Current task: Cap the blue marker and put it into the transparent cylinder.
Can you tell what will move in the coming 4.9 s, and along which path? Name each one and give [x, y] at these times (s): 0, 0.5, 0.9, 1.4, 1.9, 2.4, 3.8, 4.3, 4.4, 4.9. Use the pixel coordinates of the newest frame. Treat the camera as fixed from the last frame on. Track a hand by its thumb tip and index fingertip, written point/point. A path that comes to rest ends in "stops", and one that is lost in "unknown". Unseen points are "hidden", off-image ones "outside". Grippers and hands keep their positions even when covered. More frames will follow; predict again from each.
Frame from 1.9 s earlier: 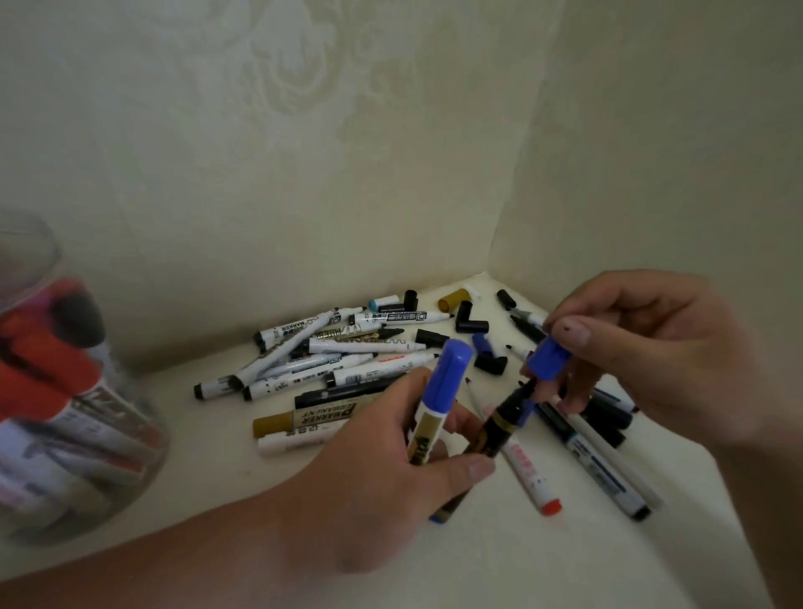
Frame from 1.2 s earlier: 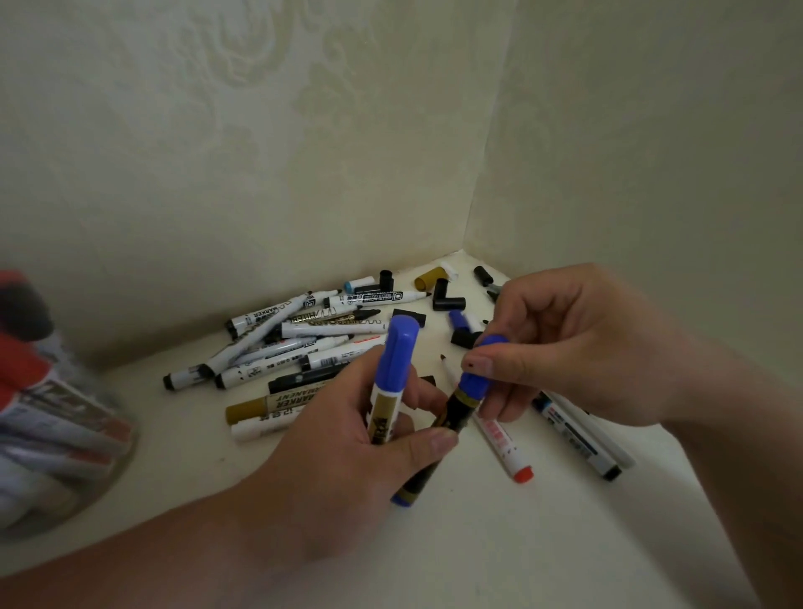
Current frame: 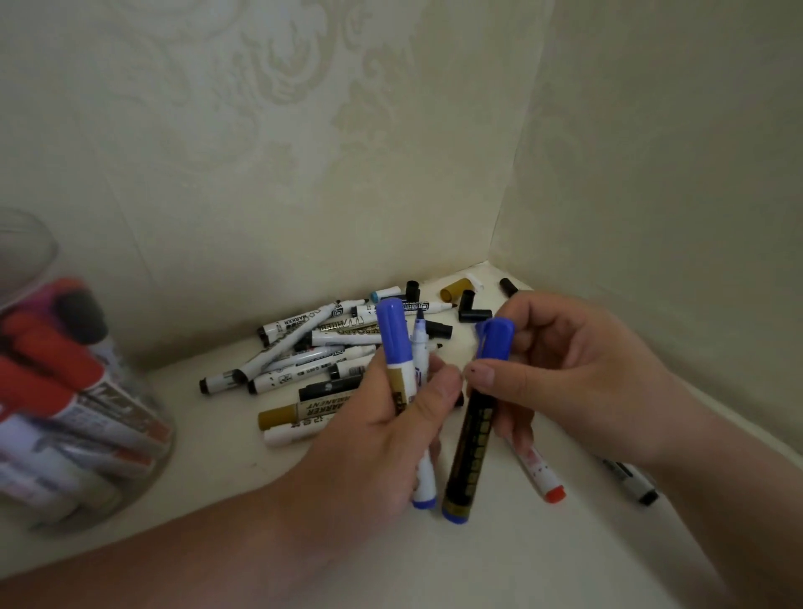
black-barreled blue marker: [477, 421] [481, 432] [476, 437] [475, 430] [466, 413] [258, 82] outside outside outside outside
blue cap of black-barreled marker: [494, 342] [494, 393] [501, 375] [503, 361] [504, 339] outside outside outside outside outside
white and gold marker with blue cap: [404, 396] [451, 420] [449, 417] [448, 413] [441, 398] outside outside outside outside outside
slim white and blue whiteboard marker: [422, 370] [438, 384] [418, 404] [416, 409] [401, 396] outside outside outside outside [189, 406]
left hand: [452, 364]/[465, 378] [537, 499]/[483, 381] [521, 476]/[495, 390] [509, 460]/[486, 407] [503, 446]/[462, 369] outside/[28, 585] outside outside outside [173, 357]/[252, 377]
right hand: [470, 365]/[487, 361] [430, 455]/[436, 410] [491, 385]/[479, 389] [475, 380]/[472, 381] [449, 361]/[452, 318] outside outside outside outside [258, 46]/[245, 55]

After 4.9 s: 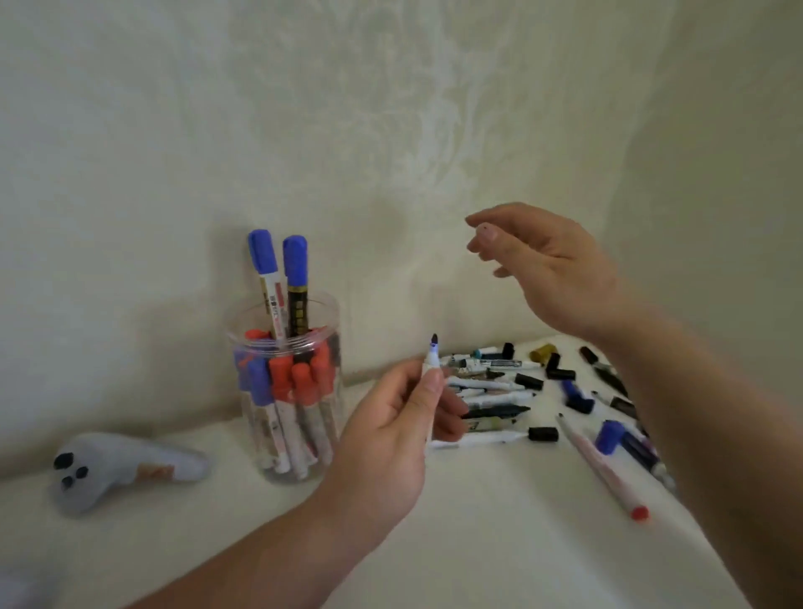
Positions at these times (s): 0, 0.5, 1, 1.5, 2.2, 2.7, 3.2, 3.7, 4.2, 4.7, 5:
slim white and blue whiteboard marker: [430, 396] [584, 412] [589, 399] [578, 412] [557, 413] [586, 407] [590, 404] [585, 392] [594, 393] [595, 398] [596, 403]
wide blue marker cap: [609, 437] [653, 416] [654, 338] [614, 374] [613, 424] [609, 429] stops
narrow blue marker cap: [571, 390] [571, 390] [571, 390] [571, 390] [571, 390] [585, 383] [601, 375] [621, 365] [628, 375] [641, 374] [649, 364]
left hand: [434, 368]/[455, 385] [592, 386]/[603, 378] [594, 391]/[615, 412] [601, 405]/[610, 397] [555, 387]/[591, 396] [585, 397]/[601, 419] [586, 395]/[594, 432] [587, 390]/[601, 413] [600, 396]/[611, 397] [609, 407]/[613, 390] [604, 413]/[612, 394]
right hand: [479, 226]/[462, 224] [613, 421]/[612, 404] [657, 356]/[653, 334] [623, 382]/[605, 365] [602, 430]/[595, 413] [562, 377]/[583, 379] [569, 386]/[576, 391] [622, 367]/[620, 355] [628, 392]/[608, 358] [653, 378]/[633, 364] [660, 368]/[636, 349]

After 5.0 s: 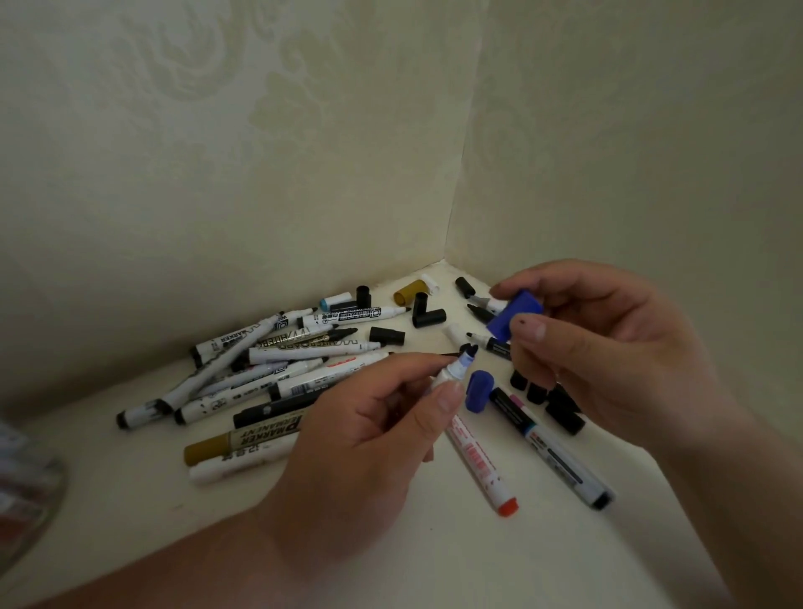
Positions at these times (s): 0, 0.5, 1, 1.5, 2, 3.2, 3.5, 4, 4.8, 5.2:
slim white and blue whiteboard marker: [444, 382] [446, 409] [449, 416] [446, 417] [449, 420] [395, 434] [396, 434] [460, 420] [456, 435] [461, 499]
narrow blue marker cap: [514, 315] [486, 382] [490, 391] [487, 387] [482, 403] [400, 372] [393, 373] [482, 402] [486, 394] [523, 344]
left hand: [454, 397]/[467, 362] [474, 411]/[492, 374] [479, 419]/[501, 389] [478, 412]/[498, 407] [486, 415]/[485, 386] [426, 346]/[381, 419] [418, 332]/[384, 426] [494, 412]/[491, 455] [494, 425]/[491, 419] [505, 490]/[466, 549]
right hand: [526, 324]/[496, 292] [501, 392]/[476, 372] [496, 398]/[488, 398] [477, 386]/[501, 411] [465, 375]/[518, 422] [606, 301]/[591, 300] [558, 325]/[570, 366] [487, 348]/[498, 363] [430, 374]/[453, 427] [497, 318]/[521, 376]

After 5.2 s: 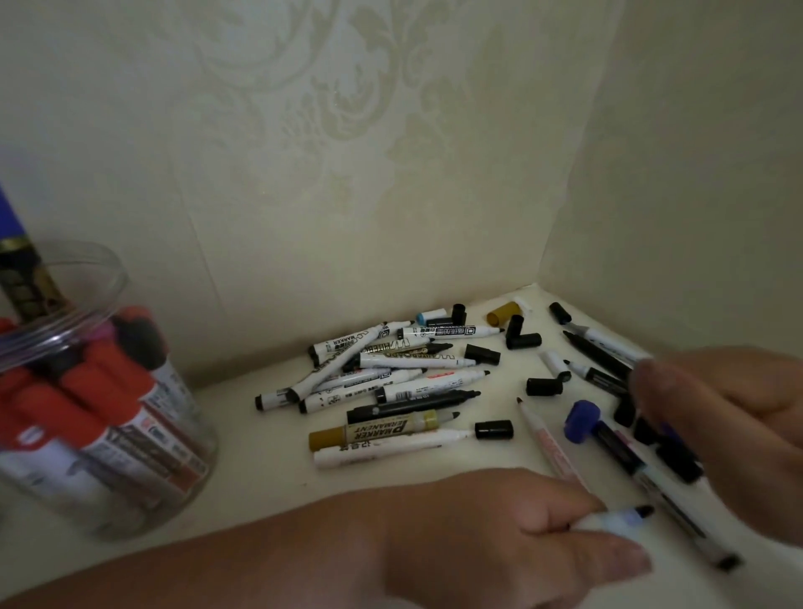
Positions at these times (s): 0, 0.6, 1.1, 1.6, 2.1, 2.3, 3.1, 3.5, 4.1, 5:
slim white and blue whiteboard marker: [595, 524] [622, 485] [598, 523] [551, 514] [528, 487] [520, 455] stops
narrow blue marker cap: [651, 379] [687, 330] [652, 357] [620, 361] [569, 387] stops
gold permanent marker: [383, 429] [383, 429] [383, 429] [383, 429] [383, 429] [383, 429] [452, 362] [520, 383] [471, 337] [488, 412]
gold marker cap: [503, 314] [503, 314] [503, 314] [503, 314] [503, 314] [503, 314] [503, 314] [503, 314] [507, 283] [602, 366]
left hand: [636, 524]/[593, 575] [604, 451]/[625, 506] [666, 554]/[637, 522] [590, 526]/[567, 503] [557, 490]/[544, 456] [464, 362]/[441, 363] [466, 424]/[456, 413] [510, 417]/[519, 407] [466, 358]/[480, 322] [522, 410]/[526, 366]
right hand: [636, 351]/[648, 411] [648, 338]/[665, 342] [646, 347]/[631, 369] [577, 359]/[590, 369] [576, 405]/[571, 385] [574, 405]/[572, 388] [615, 335]/[611, 339] [531, 299]/[506, 292] [515, 282]/[503, 274] [619, 352]/[607, 352]

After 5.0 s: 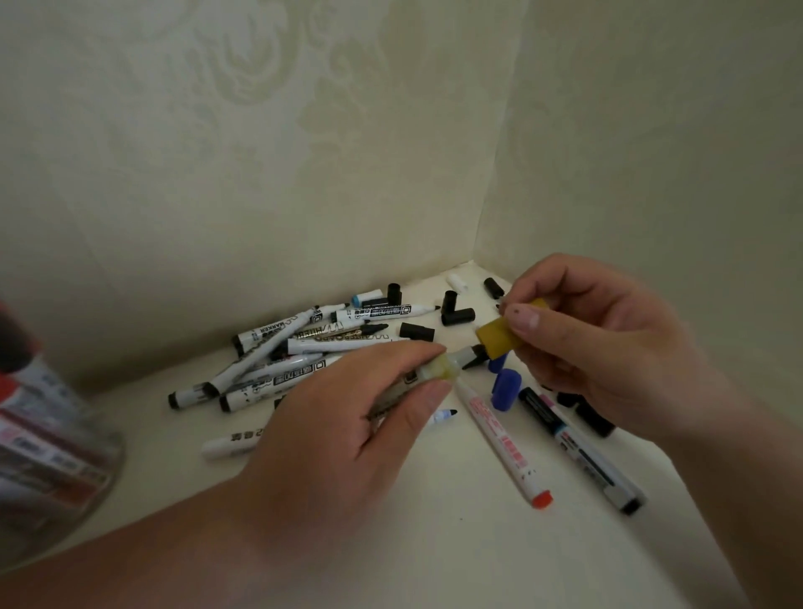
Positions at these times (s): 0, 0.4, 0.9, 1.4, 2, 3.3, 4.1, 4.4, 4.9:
gold permanent marker: [408, 387] [406, 388] [402, 386] [400, 389] [410, 398] [405, 410] outside outside outside
gold marker cap: [508, 330] [514, 335] [506, 376] [509, 343] [481, 376] [464, 388] hidden outside outside
left hand: [437, 382]/[445, 338] [438, 382]/[447, 352] [438, 383]/[439, 360] [435, 381]/[440, 358] [448, 399]/[445, 362] [424, 402]/[425, 385] unknown
right hand: [523, 315]/[514, 316] [523, 344]/[509, 321] [496, 383]/[505, 355] [528, 339]/[526, 299] [487, 393]/[475, 362] [417, 394]/[442, 393] unknown

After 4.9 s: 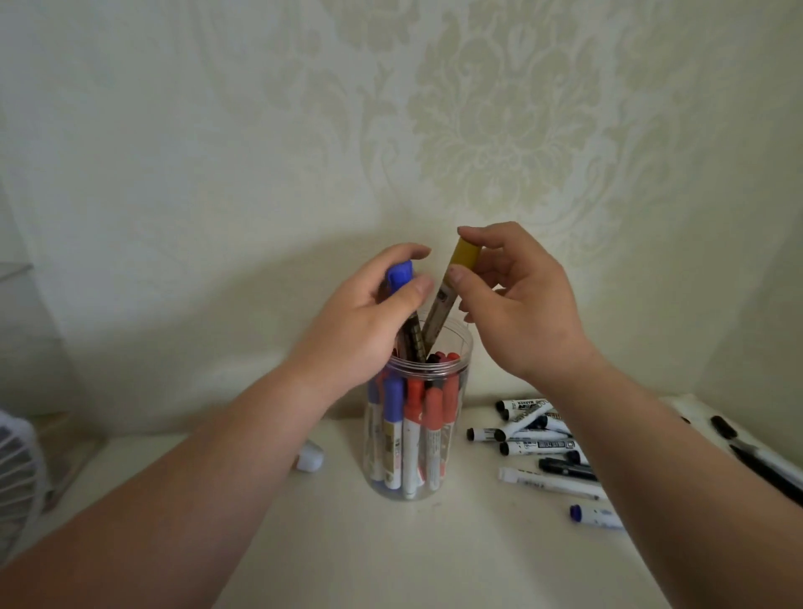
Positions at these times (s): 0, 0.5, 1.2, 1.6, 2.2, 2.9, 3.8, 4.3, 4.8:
black-barreled blue marker: [410, 320] [425, 337] [505, 344] [486, 333] [485, 314] [581, 293] [532, 324] [526, 328] [500, 365]
blue cap of black-barreled marker: [400, 280] [426, 307] [479, 315] [512, 320] [494, 303] [630, 276] [572, 303] [557, 307] [531, 340]
white and gold marker with blue cap: [413, 316] [413, 316] [486, 356] [470, 344] [518, 324] [666, 284] [602, 312] [599, 299] [568, 325]
gold permanent marker: [444, 299] [443, 300] [519, 283] [516, 295] [512, 308] [625, 328] [587, 352] [601, 274] [567, 303]
gold marker cap: [464, 256] [451, 256] [516, 277] [516, 288] [516, 302] [706, 250] [625, 266] [605, 259] [569, 292]
transparent cylinder jar of markers: [417, 412] [413, 412] [444, 408] [443, 410] [461, 410] [437, 390] [447, 406] [454, 407] [460, 431]
left hand: [429, 274]/[437, 249] [452, 414]/[410, 283] [537, 427]/[455, 298] [515, 402]/[446, 306] [511, 434]/[453, 290] [479, 448]/[449, 342] [502, 477]/[459, 343] [502, 463]/[464, 354] [424, 511]/[440, 373]
right hand: [452, 266]/[456, 234] [440, 269]/[444, 235] [480, 265]/[471, 262] [565, 267]/[555, 246] [467, 311]/[481, 280] [651, 246]/[673, 232] [577, 264]/[598, 251] [570, 263]/[583, 249] [531, 298]/[543, 284]

